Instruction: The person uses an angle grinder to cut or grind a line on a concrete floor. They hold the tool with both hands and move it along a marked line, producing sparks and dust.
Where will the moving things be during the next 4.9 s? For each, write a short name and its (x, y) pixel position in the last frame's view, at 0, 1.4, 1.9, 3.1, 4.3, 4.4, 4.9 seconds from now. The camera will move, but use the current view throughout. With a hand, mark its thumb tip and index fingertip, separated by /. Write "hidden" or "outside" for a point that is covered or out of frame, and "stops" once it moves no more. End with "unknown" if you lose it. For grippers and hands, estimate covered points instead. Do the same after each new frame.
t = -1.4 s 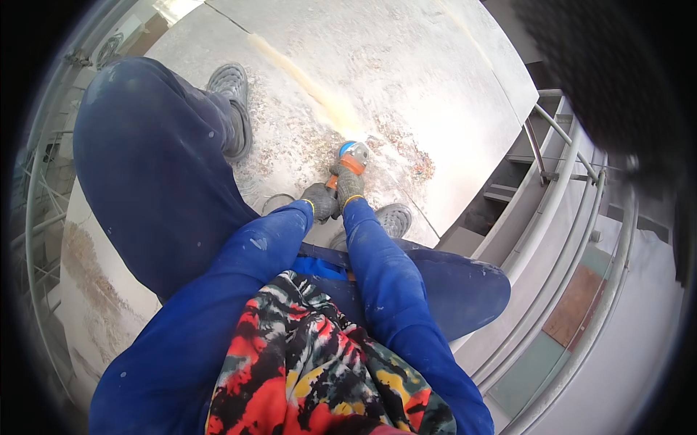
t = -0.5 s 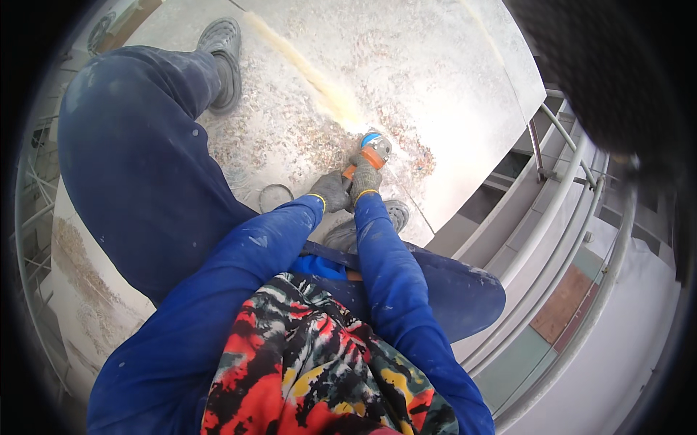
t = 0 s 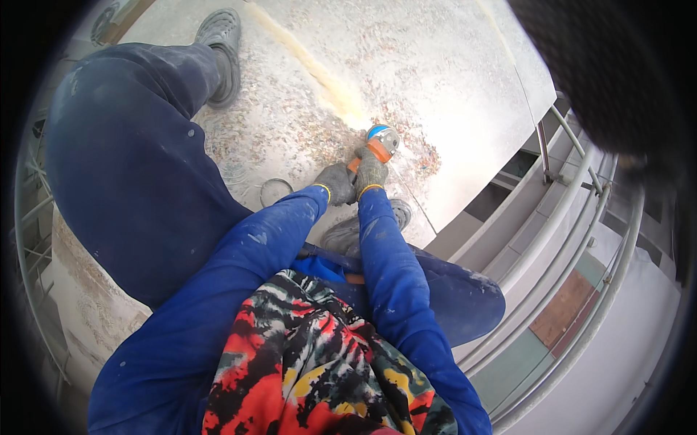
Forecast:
orange and blue angle grinder: (377, 148) (359, 140) (354, 138) (343, 132) (358, 135) (358, 134) (376, 150)
left hand: (353, 197)/(344, 179) (339, 198)/(334, 187) (337, 197)/(332, 190) (338, 192)/(333, 187) (346, 194)/(341, 188) (346, 193)/(341, 187) (355, 203)/(347, 195)
right hand: (358, 148)/(365, 154) (339, 144)/(348, 147) (333, 146)/(343, 147) (324, 141)/(335, 141) (341, 142)/(350, 144) (339, 141)/(349, 143) (358, 152)/(364, 158)

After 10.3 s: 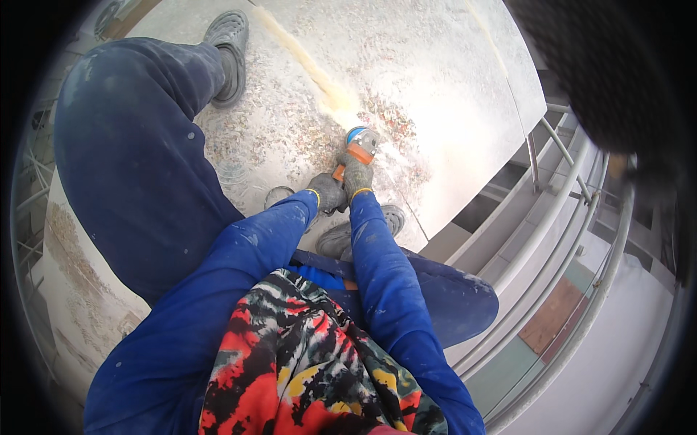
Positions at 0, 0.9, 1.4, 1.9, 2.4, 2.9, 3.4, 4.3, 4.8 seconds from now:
orange and blue angle grinder: (359, 152) (363, 155) (359, 148) (356, 143) (356, 141) (360, 138) (357, 140) (341, 133) (357, 147)
left hand: (340, 210)/(335, 203) (343, 212)/(340, 203) (343, 207)/(337, 199) (343, 204)/(337, 198) (340, 204)/(335, 197) (343, 199)/(337, 192) (341, 198)/(335, 193) (335, 196)/(330, 188) (342, 205)/(336, 197)
right hand: (340, 156)/(348, 161) (344, 158)/(352, 162) (341, 153)/(348, 157) (338, 150)/(346, 154) (339, 149)/(347, 154) (342, 145)/(349, 150) (339, 145)/(348, 151) (322, 144)/(332, 146) (339, 151)/(346, 155)

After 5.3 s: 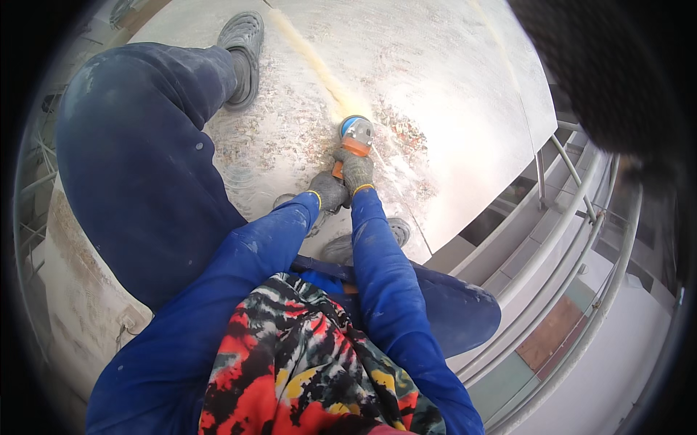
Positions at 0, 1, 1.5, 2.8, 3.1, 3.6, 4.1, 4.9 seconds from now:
orange and blue angle grinder: (354, 144) (370, 142) (367, 144) (352, 139) (351, 145) (359, 152) (345, 142) (361, 153)
right hand: (336, 155)/(346, 155) (352, 146)/(356, 150) (348, 150)/(355, 155) (333, 150)/(346, 154) (334, 154)/(345, 158) (340, 162)/(350, 164) (328, 153)/(339, 154) (344, 161)/(352, 165)

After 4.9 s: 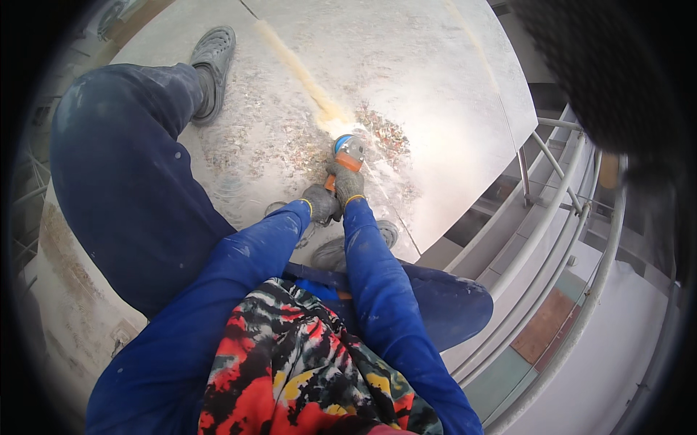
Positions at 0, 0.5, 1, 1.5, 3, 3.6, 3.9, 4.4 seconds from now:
orange and blue angle grinder: (346, 159) (339, 158) (340, 157) (354, 160) (356, 146) (354, 146) (347, 152) (340, 149)
left hand: (336, 219)/(331, 213) (329, 220)/(325, 214) (332, 216)/(328, 210) (341, 218)/(336, 211) (342, 206)/(337, 199) (339, 207)/(335, 199) (335, 213)/(332, 205) (336, 210)/(330, 204)
right hand: (330, 167)/(338, 171) (321, 167)/(330, 171) (323, 166)/(332, 168) (336, 166)/(343, 171) (339, 153)/(345, 159) (335, 153)/(341, 158) (330, 158)/(337, 163) (323, 158)/(334, 161)

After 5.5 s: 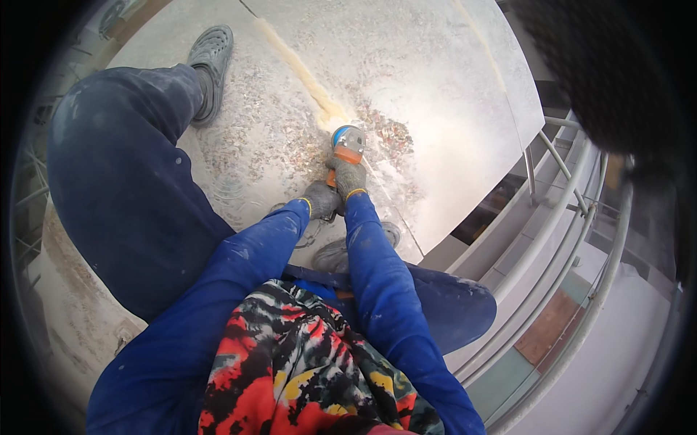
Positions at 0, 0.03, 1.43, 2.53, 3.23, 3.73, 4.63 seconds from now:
orange and blue angle grinder: (347, 152) (345, 151) (341, 148) (340, 149) (351, 158) (334, 141) (355, 141)
left hand: (340, 212)/(334, 206) (338, 210)/(332, 205) (334, 208)/(329, 202) (333, 210)/(328, 203) (334, 216)/(328, 209) (329, 198)/(325, 192) (344, 200)/(337, 194)
right hand: (329, 162)/(338, 164) (326, 162)/(336, 164) (324, 157)/(332, 160) (322, 158)/(331, 162) (331, 163)/(340, 168) (315, 154)/(327, 154) (338, 146)/(344, 153)

